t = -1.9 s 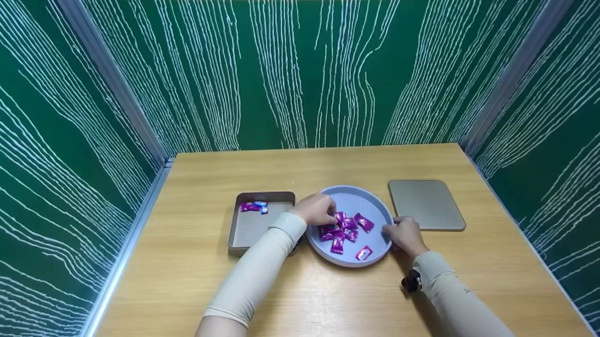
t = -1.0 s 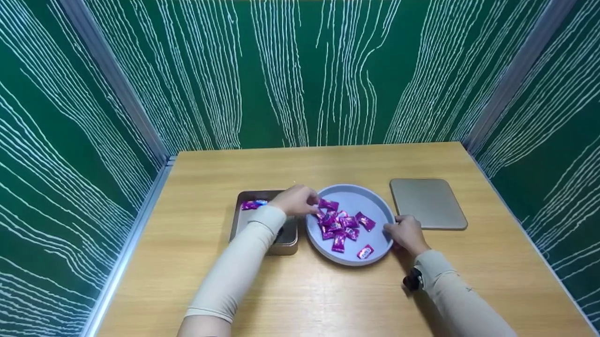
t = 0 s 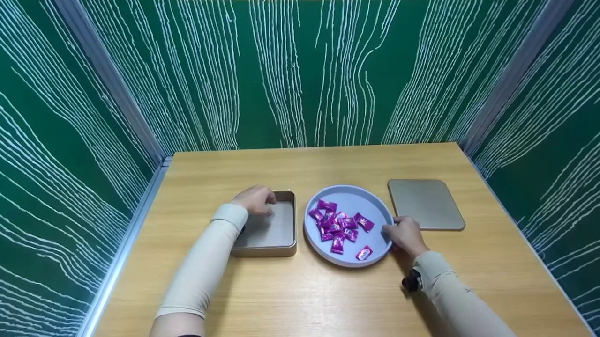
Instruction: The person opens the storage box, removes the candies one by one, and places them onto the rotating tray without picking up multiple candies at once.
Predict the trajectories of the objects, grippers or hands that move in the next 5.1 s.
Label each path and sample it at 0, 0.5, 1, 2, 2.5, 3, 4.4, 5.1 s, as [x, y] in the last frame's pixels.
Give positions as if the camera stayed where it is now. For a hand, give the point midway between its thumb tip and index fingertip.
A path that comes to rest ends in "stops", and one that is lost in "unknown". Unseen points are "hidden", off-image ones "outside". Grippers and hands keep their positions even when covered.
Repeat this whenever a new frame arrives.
blue-wrapped candy: hidden hidden hidden [265, 214] [278, 199] [301, 197] [332, 223] [330, 225]
blue-wrapped candy: hidden [264, 207] [267, 219] [269, 223] stops
left hand: [285, 207] [275, 212] [275, 215] [274, 214] [290, 200] [312, 198] [346, 220] [315, 211]

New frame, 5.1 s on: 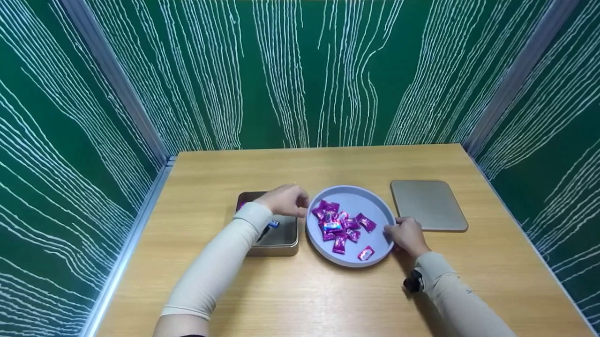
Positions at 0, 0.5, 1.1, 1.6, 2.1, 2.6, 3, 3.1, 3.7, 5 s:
blue-wrapped candy: [273, 224] [273, 224] [274, 224] [274, 224] [273, 225] [281, 206] [295, 202] [299, 202] [327, 209] [342, 234]
left hand: [317, 211] [295, 215] [284, 221] [284, 223] [283, 222] [293, 207] [308, 203] [311, 203] [339, 210] [345, 218]

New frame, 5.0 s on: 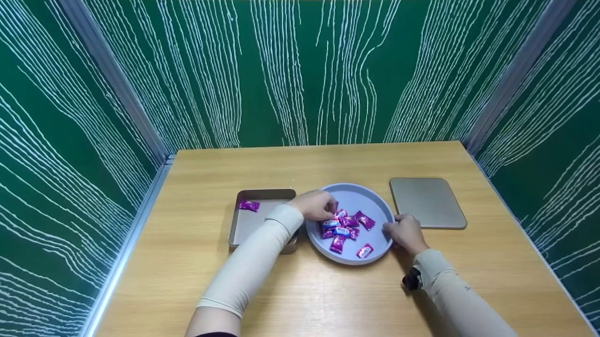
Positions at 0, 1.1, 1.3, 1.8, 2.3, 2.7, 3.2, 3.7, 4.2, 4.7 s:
purple-wrapped candy: [249, 205] hidden hidden [255, 208] [258, 213] [259, 217] [260, 218] [276, 199] [301, 194] [325, 199]
left hand: [344, 215] [282, 209] [275, 209] [263, 210] [265, 214] [268, 219] [270, 220] [287, 202] [314, 197] [336, 201]

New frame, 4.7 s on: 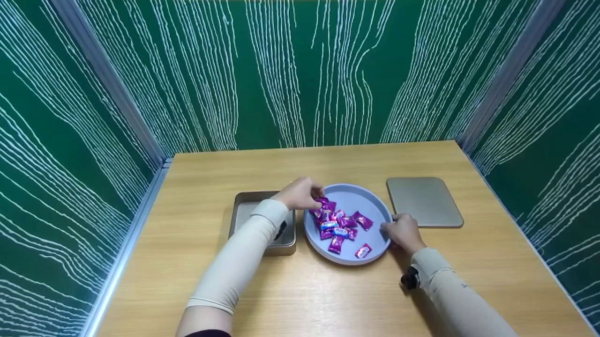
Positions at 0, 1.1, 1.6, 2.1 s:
purple-wrapped candy: [322, 200] [339, 219] stops
left hand: [334, 202] [349, 219] [349, 211] [333, 202]

